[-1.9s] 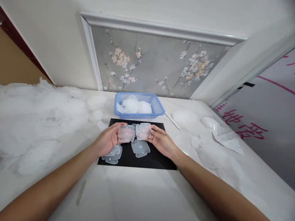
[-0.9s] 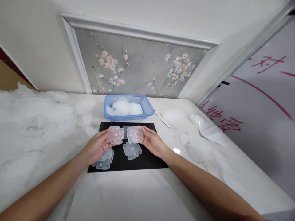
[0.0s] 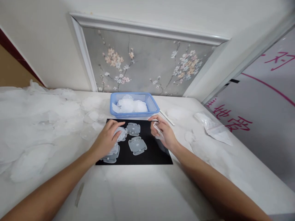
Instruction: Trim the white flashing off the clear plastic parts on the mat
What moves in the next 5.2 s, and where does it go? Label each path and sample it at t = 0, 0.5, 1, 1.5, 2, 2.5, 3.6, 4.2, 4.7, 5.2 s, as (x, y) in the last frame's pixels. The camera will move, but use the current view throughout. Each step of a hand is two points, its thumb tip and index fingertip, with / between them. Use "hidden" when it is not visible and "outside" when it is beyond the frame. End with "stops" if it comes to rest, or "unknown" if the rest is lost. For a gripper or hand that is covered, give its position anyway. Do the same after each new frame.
clear plastic part with tabs: (121, 134) (120, 133) (121, 133) (123, 133) (125, 136) (126, 137) (119, 130) (120, 132) (122, 134) (120, 137)
clear plastic part with tabs: (158, 130) (153, 136) (159, 139) (149, 137) (150, 143) (149, 141) (147, 141) (154, 141) (155, 143) (145, 148)
clear plastic part with tabs: (137, 145) (137, 133) (142, 128) (146, 136) (141, 140) hidden hidden hidden hidden hidden
clear plastic part with tabs: (133, 129) (133, 129) (133, 129) (133, 129) (133, 129) (133, 129) (134, 130) (139, 127) (137, 131) (130, 137)
left hand: (123, 132)/(126, 124) (123, 139)/(123, 132) (118, 123)/(121, 128) (115, 121)/(123, 123) (119, 125)/(126, 126) (119, 124)/(127, 126) (117, 124)/(117, 130) (113, 121)/(121, 122) (115, 121)/(123, 123) (116, 124)/(124, 125)
right hand: (150, 124)/(149, 123) (143, 134)/(145, 136) (148, 128)/(145, 124) (147, 126)/(147, 129) (144, 130)/(142, 129) (137, 142)/(137, 135) (140, 129)/(138, 128) (145, 125)/(142, 122) (145, 123)/(138, 127) (131, 132)/(132, 132)

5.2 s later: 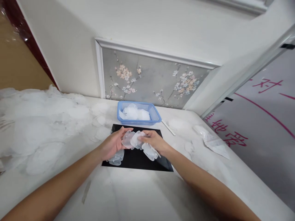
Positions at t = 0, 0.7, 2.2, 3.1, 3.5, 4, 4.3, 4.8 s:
clear plastic part with tabs: hidden (118, 151) (127, 137) (125, 133) (127, 132) (124, 131) (126, 136) (125, 135)
clear plastic part with tabs: hidden hidden (147, 133) (142, 137) (145, 136) (142, 139) (143, 140) (145, 138)
left hand: (126, 127)/(132, 129) (115, 151)/(121, 146) (121, 122)/(129, 125) (120, 137)/(125, 124) (127, 131)/(125, 127) (120, 125)/(119, 127) (126, 134)/(125, 127) (123, 134)/(125, 124)
right hand: (138, 135)/(139, 137) (131, 131)/(129, 129) (153, 130)/(150, 127) (142, 153)/(138, 137) (146, 138)/(141, 134) (144, 158)/(137, 141) (144, 146)/(139, 143) (146, 133)/(145, 132)

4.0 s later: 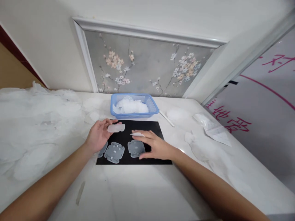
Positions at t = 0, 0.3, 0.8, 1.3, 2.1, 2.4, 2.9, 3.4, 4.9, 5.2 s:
clear plastic part with tabs: (137, 134) (139, 134) (140, 133) (142, 142) (151, 141) (153, 140) (152, 141) (147, 144) hidden hidden
clear plastic part with tabs: (136, 148) (136, 139) (138, 136) hidden hidden hidden hidden hidden hidden hidden
clear plastic part with tabs: (114, 152) (114, 152) (114, 152) (114, 152) (136, 137) (136, 136) (135, 133) (132, 135) (120, 138) (139, 132)
clear plastic part with tabs: (102, 149) (102, 149) (102, 149) (92, 153) (119, 137) (120, 134) (115, 140) (114, 140) hidden hidden
left hand: (111, 121)/(110, 124) (119, 131)/(118, 123) (115, 131)/(117, 120) (106, 142)/(113, 133) (120, 131)/(116, 131) (118, 128)/(120, 127) (119, 134)/(119, 137) (115, 128)/(117, 123) (97, 118)/(94, 114) (97, 114)/(95, 114)
right hand: (139, 154)/(131, 137) (139, 141)/(133, 139) (140, 128)/(139, 126) (126, 131)/(127, 132) (138, 132)/(138, 131) (140, 131)/(139, 130) (146, 128)/(142, 127) (138, 133)/(136, 125) (119, 142)/(115, 135) (140, 131)/(141, 124)

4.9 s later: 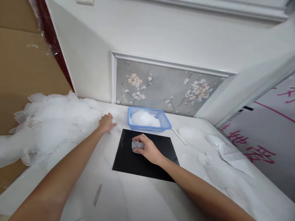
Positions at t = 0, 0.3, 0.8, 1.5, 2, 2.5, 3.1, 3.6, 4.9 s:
clear plastic part with tabs: (137, 145) (156, 142) (166, 134) (163, 136) (166, 141) (159, 136) (160, 141) (156, 142) (157, 142)
clear plastic part with tabs: hidden (115, 124) (146, 145) (146, 145) (146, 145) (141, 135) (146, 136) (144, 137) (154, 143)
clear plastic part with tabs: hidden (115, 124) (139, 133) stops
left hand: (116, 124)/(114, 120) (119, 121)/(116, 120) (133, 149)/(131, 133) (142, 144)/(147, 139) (139, 144)/(144, 138) (141, 137)/(140, 133) (141, 137)/(141, 138) (143, 136)/(139, 135) (135, 135)/(137, 132)
right hand: (135, 149)/(133, 142) (156, 142)/(157, 135) (169, 131)/(171, 135) (167, 131)/(168, 138) (170, 137)/(169, 144) (163, 135)/(159, 133) (161, 140)/(162, 142) (161, 140)/(157, 137) (160, 139)/(159, 140)

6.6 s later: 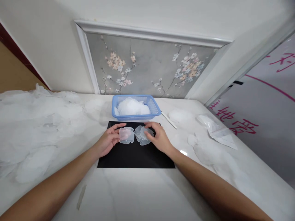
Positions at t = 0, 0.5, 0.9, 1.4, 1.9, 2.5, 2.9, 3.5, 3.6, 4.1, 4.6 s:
clear plastic part with tabs: (146, 134) (143, 133) (142, 136) (140, 140) (135, 109) hidden hidden hidden hidden hidden hidden
clear plastic part with tabs: (142, 138) (142, 137) (141, 137) (139, 143) (135, 110) hidden hidden hidden hidden hidden hidden
clear plastic part with tabs: (126, 135) (133, 139) (140, 135) (140, 140) (134, 109) hidden hidden hidden hidden hidden hidden
clear plastic part with tabs: hidden hidden hidden hidden hidden hidden hidden (147, 139) (148, 141) (151, 131) (151, 134)
clear plastic part with tabs: hidden hidden hidden hidden hidden hidden hidden (131, 139) (132, 139) (127, 133) (131, 138)
bunch of clear plastic parts: hidden hidden hidden hidden hidden hidden (83, 108) (134, 130) (135, 130) (131, 126) (131, 126)
left hand: (122, 138)/(126, 125) (132, 139)/(134, 128) (128, 134)/(128, 126) (115, 125)/(115, 123) (115, 129)/(116, 128) unknown
right hand: (145, 131)/(145, 130) (137, 135)/(140, 140) (148, 132)/(144, 136) (139, 140)/(140, 126) (129, 109)/(133, 103) (82, 119)/(82, 106) (83, 113)/(80, 109) (143, 139)/(142, 125) (146, 140)/(147, 132) (157, 129)/(154, 131) (152, 135)/(151, 130)

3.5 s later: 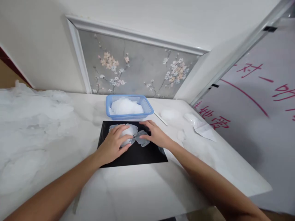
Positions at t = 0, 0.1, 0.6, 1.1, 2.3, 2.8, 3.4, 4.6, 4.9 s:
clear plastic part with tabs: (142, 138) (143, 139) (147, 129) (147, 132) (145, 136) (149, 132) (146, 136) (143, 140) hidden
clear plastic part with tabs: (127, 139) (128, 139) (123, 133) (127, 137) (128, 138) (129, 138) (129, 137) (127, 135) hidden
left hand: (127, 141)/(131, 137) (129, 143)/(133, 140) (119, 129)/(121, 122) (124, 129)/(125, 130) (124, 145)/(131, 132) (128, 144)/(132, 131) (130, 143)/(131, 129) (128, 137)/(127, 128) (121, 132)/(123, 129)
right hand: (138, 138)/(137, 124) (141, 139)/(142, 131) (152, 127)/(149, 129) (147, 133)/(146, 129) (155, 140)/(144, 128) (150, 131)/(147, 131) (151, 131)/(145, 126) (145, 134)/(142, 129) (130, 133)/(129, 128)

